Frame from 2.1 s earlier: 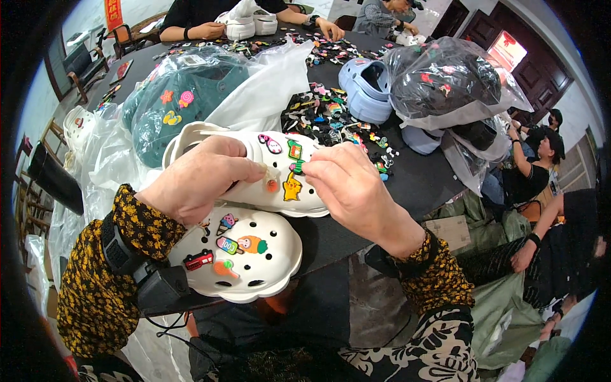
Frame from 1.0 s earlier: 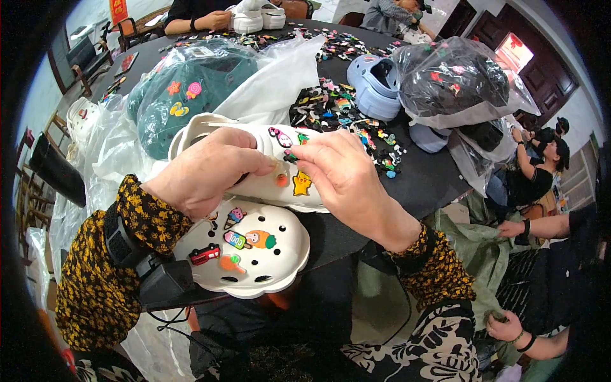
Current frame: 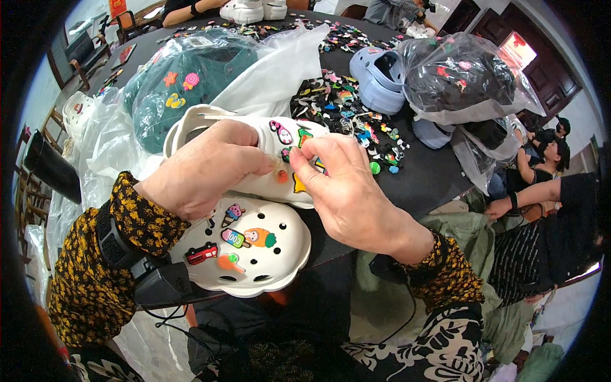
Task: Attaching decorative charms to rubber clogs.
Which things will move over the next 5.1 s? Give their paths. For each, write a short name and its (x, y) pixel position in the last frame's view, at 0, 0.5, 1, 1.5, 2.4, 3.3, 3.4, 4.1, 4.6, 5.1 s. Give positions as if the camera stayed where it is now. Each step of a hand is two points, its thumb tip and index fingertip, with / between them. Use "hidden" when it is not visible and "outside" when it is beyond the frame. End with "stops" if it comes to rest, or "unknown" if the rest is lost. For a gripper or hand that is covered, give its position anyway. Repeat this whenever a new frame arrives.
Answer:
white clog with yellow Pikachu charm: (271, 158) (273, 162) (272, 155) (272, 151) (284, 145) (284, 145) (284, 145) (284, 145) (284, 145) (280, 153)
small pink and green charm: (286, 155) (284, 162) (284, 150) (305, 137) hidden hidden hidden hidden hidden hidden
left hand: (268, 169)/(274, 168) (279, 179)/(279, 179) (271, 163)/(276, 166) (255, 176)/(259, 165) (67, 219)/(86, 187) (87, 238)/(95, 222) (96, 237)/(103, 222) (129, 251)/(111, 210) (74, 262)/(125, 167) (240, 158)/(234, 160)
right hand: (313, 188)/(297, 158) (312, 195)/(297, 166) (312, 179)/(296, 154) (317, 140)/(313, 134) (527, 307)/(502, 253) (481, 184)/(473, 151) (471, 145)/(472, 123) (389, 121)/(395, 139) (389, 152)/(389, 148) (382, 155)/(378, 151)

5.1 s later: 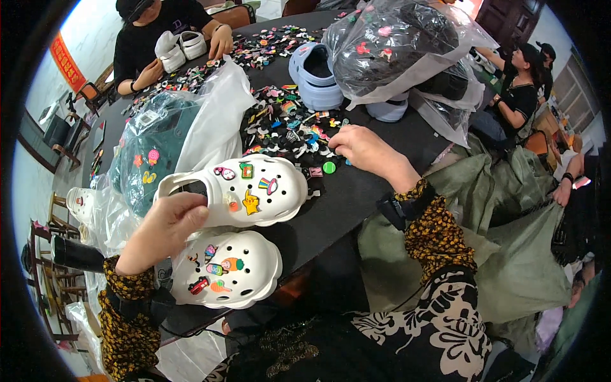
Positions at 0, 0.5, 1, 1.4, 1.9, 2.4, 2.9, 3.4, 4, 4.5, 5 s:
white clog with yellow Pikachu charm: (232, 193) (234, 191) (234, 192) (233, 192) (234, 191) (234, 193) (230, 196) (227, 198) (220, 199) (218, 200) (221, 206)
round pink, purple and blue charm: hidden hidden hidden (344, 144) (338, 144) (342, 144) (338, 153) (260, 180) (242, 191) (245, 182) (237, 180)
left hand: (203, 209)/(203, 209) (211, 222)/(202, 223) unknown
right hand: (339, 149)/(336, 146) (343, 156)/(342, 151) (343, 160)/(340, 151) (345, 146)/(341, 144) (339, 147)/(334, 144) (343, 140)/(338, 137) (343, 149)/(335, 143) (265, 173)/(258, 167) (252, 185)/(242, 181) (258, 181)/(249, 176) (249, 187)/(245, 180)

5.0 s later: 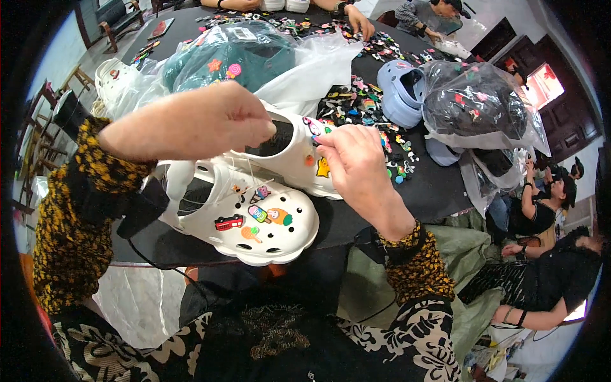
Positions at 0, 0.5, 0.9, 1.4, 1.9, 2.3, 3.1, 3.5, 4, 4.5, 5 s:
white clog with yellow Pikachu charm: (296, 151) (296, 151) (299, 155) (295, 152) (295, 147) (294, 150) (306, 150) (307, 153) (316, 156) (318, 155) (312, 154)
round pink, purple and blue charm: (316, 139) (320, 140) (320, 139) (314, 143) (313, 145) (311, 149) (325, 147) (318, 150) (324, 154) (322, 155) (317, 154)
left hand: (267, 134)/(259, 138) (302, 122)/(282, 141) (306, 140)/(296, 151) (281, 161)/(297, 153) (300, 155)/(286, 160) (299, 157)/(286, 167) (306, 143)/(307, 149) (304, 145)/(309, 146) (307, 150)/(315, 149) (303, 157)/(310, 159) (298, 162)/(299, 166)
right hand: (322, 151)/(324, 144) (331, 144)/(327, 138) (328, 145)/(326, 140) (330, 167)/(317, 149) (327, 177)/(315, 154) (321, 181)/(312, 159) (326, 163)/(313, 155) (311, 154)/(316, 115) (309, 169)/(304, 124) (314, 172)/(304, 128) (306, 169)/(307, 116)

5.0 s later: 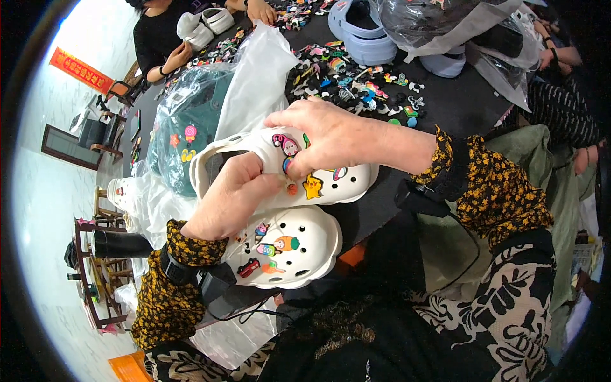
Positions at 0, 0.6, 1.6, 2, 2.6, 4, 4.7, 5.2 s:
white clog with yellow Pikachu charm: (283, 169) (281, 169) (255, 190) (237, 199) (211, 195) (211, 195) (258, 162) (228, 195)
round pink, purple and blue charm: (287, 166) (285, 159) (280, 156) (280, 156) (280, 156) hidden hidden hidden
left hand: (281, 180)/(290, 178) (273, 167)/(284, 167) (176, 187)/(198, 176) outside outside (200, 263)/(195, 253) (197, 252)/(195, 244) (197, 274)/(193, 261)
right hand: (299, 178)/(273, 126) (297, 168)/(279, 119) (344, 152)/(326, 124) (350, 162)/(334, 128) (368, 171)/(359, 131) (238, 244)/(244, 207) (227, 206)/(234, 194) (215, 208)/(227, 196)

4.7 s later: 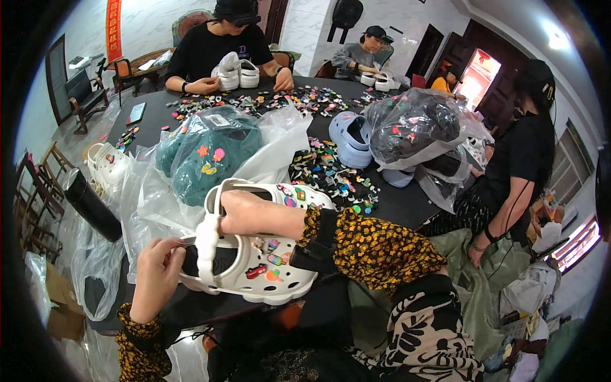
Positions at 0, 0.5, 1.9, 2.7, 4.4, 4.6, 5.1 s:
white clog with yellow Pikachu charm: (279, 199) (271, 207) (345, 161) (309, 168) stops
white clog with red bus charm: (246, 265) (256, 271) (331, 184) (319, 187) stops
bagged pair of teal clogs: (210, 151) (210, 151) (210, 151) (210, 151) (292, 112) (299, 110) (299, 110)
white wrapping sheet: (275, 151) (275, 151) (275, 151) (240, 172) (214, 233) (214, 233) (200, 164)
bunch of clear plastic bags: (158, 205) (158, 205) (209, 219) (201, 226) (190, 202) (193, 209) (191, 219)
left hand: (181, 253)/(181, 245) (192, 266)/(193, 252) (197, 211)/(180, 211) (142, 200)/(139, 194) (148, 228)/(147, 223) (145, 230)/(151, 236) (146, 234)/(153, 240)
right hand: (220, 227)/(225, 221) (229, 218)/(237, 215) (334, 136)/(341, 137) (257, 127)/(263, 128) (298, 78)/(300, 74) (223, 194)/(207, 172) (213, 137)/(212, 140)

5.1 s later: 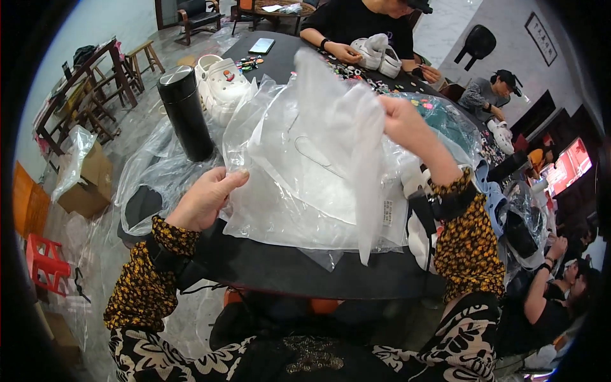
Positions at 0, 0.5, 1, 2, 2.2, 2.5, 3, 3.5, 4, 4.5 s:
white wrapping sheet: (348, 134) (305, 122) (338, 105) (292, 142) (318, 125) (314, 123) (323, 127) (484, 142) (548, 228) (527, 218)
bunch of clear plastic bags: (304, 181) (303, 176) (308, 171) (323, 153) (338, 147) (333, 151) (323, 143) (483, 114) (551, 229) (524, 222)
left hand: (246, 174)/(246, 181) (243, 175)/(252, 187) (251, 179)/(260, 189) (283, 170)/(293, 171) (230, 161)/(235, 160) (261, 159)/(263, 171) (304, 163)/(309, 146) (268, 190)/(275, 186) (286, 238)/(291, 231) (254, 239)/(257, 236)
right hand: (370, 114)/(365, 116) (319, 139)/(327, 102) (384, 96)/(379, 90) (291, 185)/(284, 171) (331, 149)/(323, 135) (323, 149)/(313, 136) (317, 159)/(302, 142) (546, 121)/(542, 116) (548, 258)/(556, 258) (521, 260)/(525, 255)

